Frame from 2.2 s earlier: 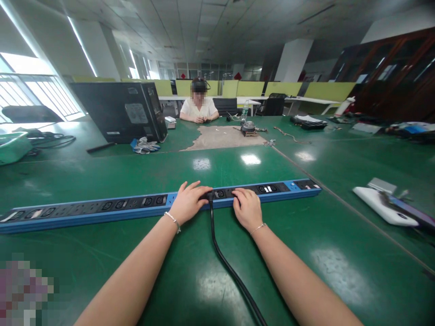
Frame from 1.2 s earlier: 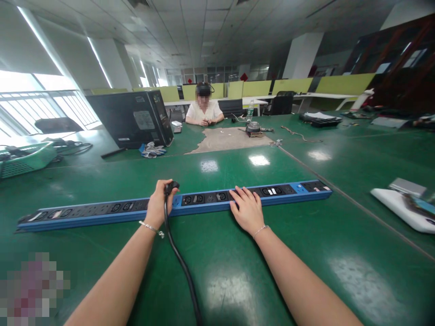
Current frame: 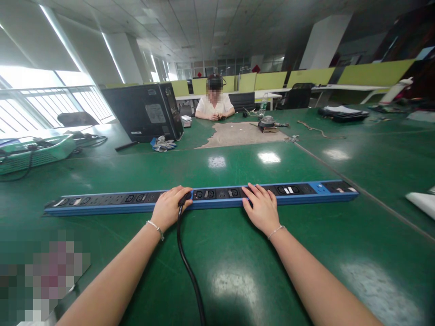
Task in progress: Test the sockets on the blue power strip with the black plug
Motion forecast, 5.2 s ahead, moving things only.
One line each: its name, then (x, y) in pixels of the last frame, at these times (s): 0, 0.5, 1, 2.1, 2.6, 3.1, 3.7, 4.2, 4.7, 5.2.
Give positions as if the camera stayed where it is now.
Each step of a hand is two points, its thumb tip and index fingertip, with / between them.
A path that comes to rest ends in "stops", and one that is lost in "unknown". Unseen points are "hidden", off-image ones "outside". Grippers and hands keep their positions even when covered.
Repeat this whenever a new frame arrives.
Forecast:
black plug with cord: (186, 197) (180, 194) (146, 193) (148, 199) (147, 196) (182, 192) (186, 196) (185, 196) (217, 188) (223, 192)
left hand: (191, 201)/(192, 191) (183, 195)/(184, 187) (151, 196)/(151, 187) (154, 199)/(154, 190) (149, 196)/(149, 189) (185, 194)/(187, 185) (188, 198)/(191, 189) (185, 196)/(187, 188) (220, 191)/(222, 183) (223, 192)/(228, 185)

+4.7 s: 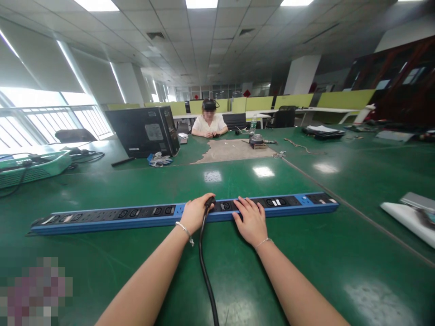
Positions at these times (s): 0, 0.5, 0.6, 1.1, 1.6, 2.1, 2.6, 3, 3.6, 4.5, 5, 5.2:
black plug with cord: (210, 202) (216, 205) (215, 206) (213, 214) (214, 209) (216, 207) (219, 199) (269, 200) (266, 198) (299, 195) (298, 195) (295, 197)
left hand: (213, 205)/(215, 196) (216, 205)/(221, 199) (216, 206)/(221, 199) (209, 217)/(211, 201) (209, 215)/(208, 202) (208, 215)/(209, 202) (210, 216)/(208, 202) stops
right hand: (235, 212)/(234, 202) (237, 212)/(237, 200) (238, 213)/(238, 199) (213, 221)/(207, 205) (212, 208)/(207, 200) (213, 206)/(215, 198) (217, 198)/(218, 191) (267, 198)/(262, 196) (263, 198)/(260, 195) (300, 193)/(295, 190) (297, 196)/(294, 193) (294, 198)/(291, 194)

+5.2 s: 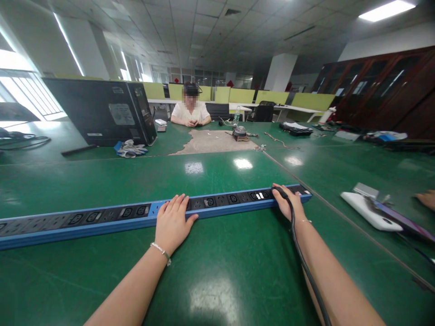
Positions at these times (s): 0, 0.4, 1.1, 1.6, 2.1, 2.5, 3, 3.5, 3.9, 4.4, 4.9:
black plug with cord: (276, 189) (277, 191) (287, 189) (286, 190) (281, 189) (279, 190) (284, 187) (249, 192) (249, 191) (247, 193) (248, 197)
right hand: (275, 191)/(272, 187) (281, 190)/(278, 184) (288, 188)/(284, 185) (285, 191)/(284, 186) (282, 189)/(280, 184) (277, 191)/(275, 187) (284, 189)/(281, 185) (248, 193)/(246, 188) (247, 192)/(246, 188) (245, 193)/(244, 190) (244, 197)/(245, 190)

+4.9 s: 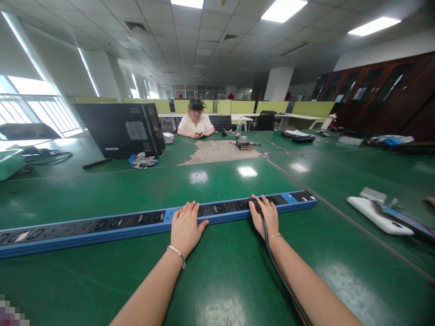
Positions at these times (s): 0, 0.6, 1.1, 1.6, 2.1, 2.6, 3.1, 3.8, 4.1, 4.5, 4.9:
black plug with cord: (255, 203) (214, 204) (206, 204) (207, 208) (210, 215) (209, 212) (193, 198) (164, 210) (168, 213) stops
left hand: (205, 220)/(199, 205) (205, 220)/(200, 205) (201, 220)/(201, 205) (201, 219)/(201, 205) (204, 219)/(210, 203) (206, 212)/(210, 206) (194, 201)/(190, 193) (168, 214)/(166, 205) (172, 216)/(171, 209) (175, 218)/(172, 208) (175, 216)/(173, 207)
right hand: (251, 203)/(251, 196) (214, 202)/(211, 198) (203, 203)/(205, 201) (205, 207)/(207, 202) (210, 221)/(209, 203) (213, 222)/(210, 204) (215, 224)/(211, 202) (214, 224)/(209, 205) (215, 224)/(209, 206) (214, 223)/(208, 206) (210, 222)/(204, 209)

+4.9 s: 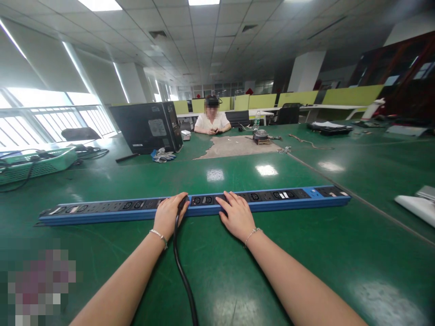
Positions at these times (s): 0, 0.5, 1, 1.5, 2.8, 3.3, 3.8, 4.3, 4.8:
black plug with cord: (183, 202) (160, 190) (145, 200) (145, 202) (142, 200) (181, 198) (181, 199) (184, 202) (213, 195)
left hand: (188, 204)/(187, 195) (167, 193)/(163, 185) (150, 201)/(149, 194) (151, 204)/(152, 196) (144, 200)/(143, 193) (184, 201)/(186, 192) (183, 202)/(185, 194) (186, 205)/(189, 196) (215, 198)/(216, 189)
right hand: (222, 212)/(216, 199) (223, 211)/(217, 200) (223, 211)/(217, 200) (223, 211)/(217, 199) (225, 211)/(220, 199) (225, 211)/(220, 199) (225, 211)/(220, 199) (226, 210)/(233, 192) (226, 211)/(234, 192)

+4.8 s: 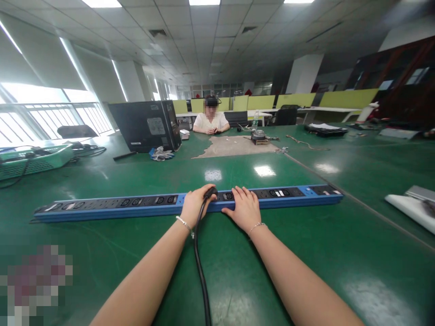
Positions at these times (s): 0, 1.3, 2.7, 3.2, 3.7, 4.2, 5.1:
black plug with cord: (211, 192) (217, 199) (219, 197) (217, 197) (218, 196) (261, 182) (267, 193)
left hand: (213, 195)/(214, 186) (216, 196)/(219, 188) (211, 209)/(206, 192) stops
right hand: (224, 208)/(232, 190) (221, 210)/(213, 190) (215, 200)/(216, 191) (213, 197)/(217, 189) (214, 196)/(216, 191) (257, 182)/(255, 179) (262, 192)/(262, 185)

